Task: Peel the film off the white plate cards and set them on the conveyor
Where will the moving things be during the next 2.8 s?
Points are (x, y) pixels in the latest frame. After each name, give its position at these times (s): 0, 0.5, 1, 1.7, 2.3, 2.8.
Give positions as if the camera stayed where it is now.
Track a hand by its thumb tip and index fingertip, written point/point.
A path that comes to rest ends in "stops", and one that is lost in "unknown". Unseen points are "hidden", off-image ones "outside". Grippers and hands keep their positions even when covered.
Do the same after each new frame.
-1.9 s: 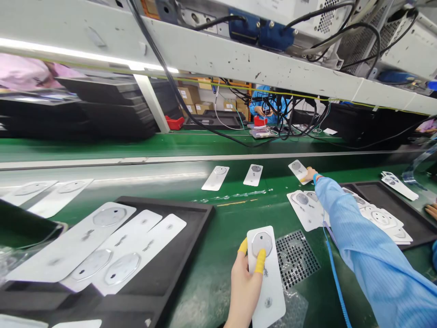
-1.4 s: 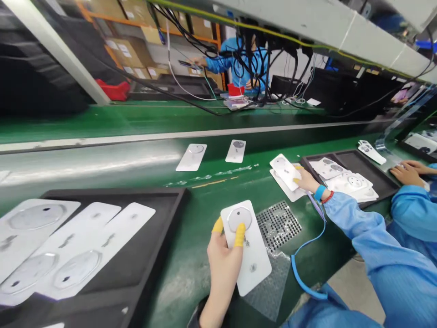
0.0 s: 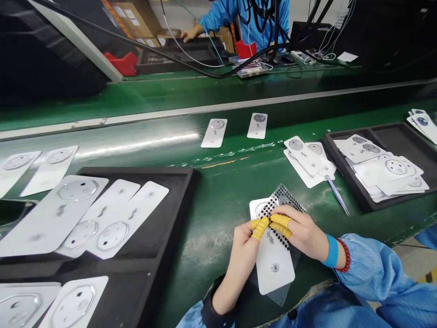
white plate card: (272, 248) (269, 246) (271, 242) (275, 235) (280, 245) (283, 247)
sheet of black dot stickers: (282, 215) (280, 216) (287, 211) (281, 210) (277, 200) (277, 200)
right hand: (278, 226)/(268, 223) (277, 229)/(269, 233) (283, 207)/(283, 210) (269, 230)/(274, 197) (273, 230)/(273, 204) (278, 235)/(275, 213)

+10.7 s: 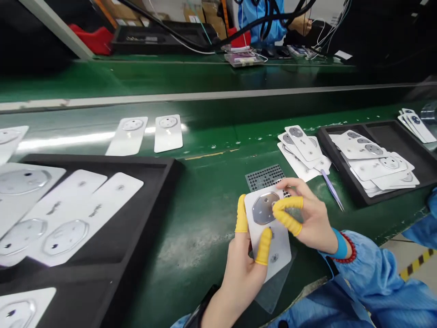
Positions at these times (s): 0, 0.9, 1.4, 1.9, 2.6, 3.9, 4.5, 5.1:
white plate card: (269, 231) (274, 231) (276, 237) (276, 236) (242, 234) (265, 232) (263, 237) (263, 242)
clear plastic film sheet: (273, 282) (273, 282) (273, 282) (273, 282) (277, 229) (270, 254) (271, 251) (277, 248)
left hand: (267, 233)/(245, 199) (276, 244)/(272, 215) (277, 238)/(276, 215) (279, 236)/(274, 222) (251, 216)/(246, 237) (260, 233)/(270, 236) (257, 236)/(270, 239) (261, 242)/(267, 247)
right hand: (278, 210)/(277, 210) (274, 218)/(281, 195) (280, 217)/(282, 190) (277, 216)/(280, 188) (294, 223)/(277, 217) (278, 230)/(270, 229) (276, 231)/(266, 225) (288, 227)/(270, 226)

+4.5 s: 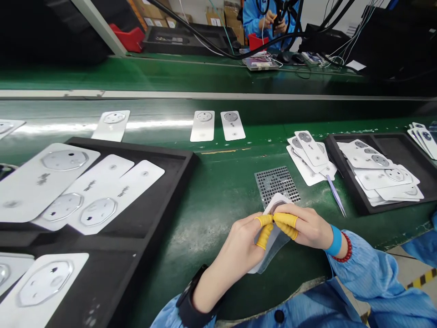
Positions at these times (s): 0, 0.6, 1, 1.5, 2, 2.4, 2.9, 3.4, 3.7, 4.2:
white plate card: (268, 231) (268, 234) (256, 223) (174, 200) (274, 245) (277, 256) (277, 259) (276, 256) (277, 256) (273, 261)
clear plastic film sheet: (275, 244) (279, 245) (256, 218) (228, 186) stops
left hand: (263, 230)/(274, 233) (265, 236)/(271, 241) (252, 219)/(263, 209) (173, 186)/(154, 172) (273, 236)/(278, 234) (272, 246)/(278, 247) (277, 247)/(279, 246) (280, 233)/(279, 216) (283, 237)/(280, 219) (278, 231)/(273, 220)
right hand: (282, 226)/(273, 220) (291, 225)/(274, 223) unknown

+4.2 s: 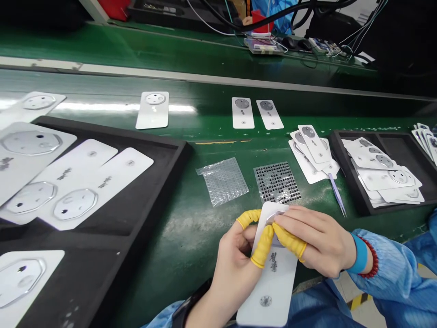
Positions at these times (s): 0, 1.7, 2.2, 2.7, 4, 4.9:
white plate card: (272, 264) (271, 233) (391, 175) (376, 165) stops
white plate card: (242, 113) (242, 113) (242, 113) (242, 113) (301, 91) (283, 216)
white plate card: (270, 114) (270, 114) (270, 114) hidden (316, 148) (316, 148)
sheet of black dot stickers: (277, 184) (277, 184) (277, 184) (277, 184) (274, 184) (288, 214)
right hand: (297, 247)/(276, 239) (286, 226)/(291, 189) (385, 147)/(387, 144) unknown

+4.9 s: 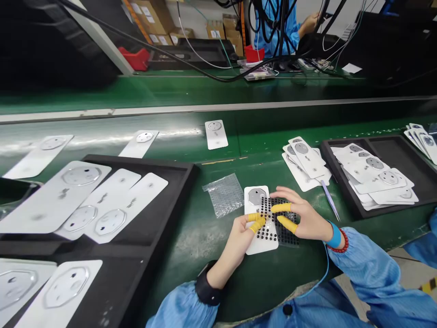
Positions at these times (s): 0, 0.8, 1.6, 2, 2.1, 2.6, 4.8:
white plate card: (260, 220) (255, 216) (259, 216) (256, 218) (257, 218) (262, 219) (252, 212)
sheet of black dot stickers: (277, 220) (274, 220) (285, 212) (283, 214) (283, 214) (283, 230) (283, 230)
left hand: (271, 220)/(269, 221) (267, 217)/(268, 226) (267, 239)/(255, 210) (267, 247)/(263, 216) (267, 249)/(265, 219) (272, 248)/(265, 219) (261, 227)/(240, 198)
right hand: (277, 218)/(269, 216) (274, 224)/(264, 222) (272, 214)/(268, 212) (272, 216)/(269, 217) (272, 215)/(273, 212) (269, 220)/(282, 192) (276, 213)/(274, 213)

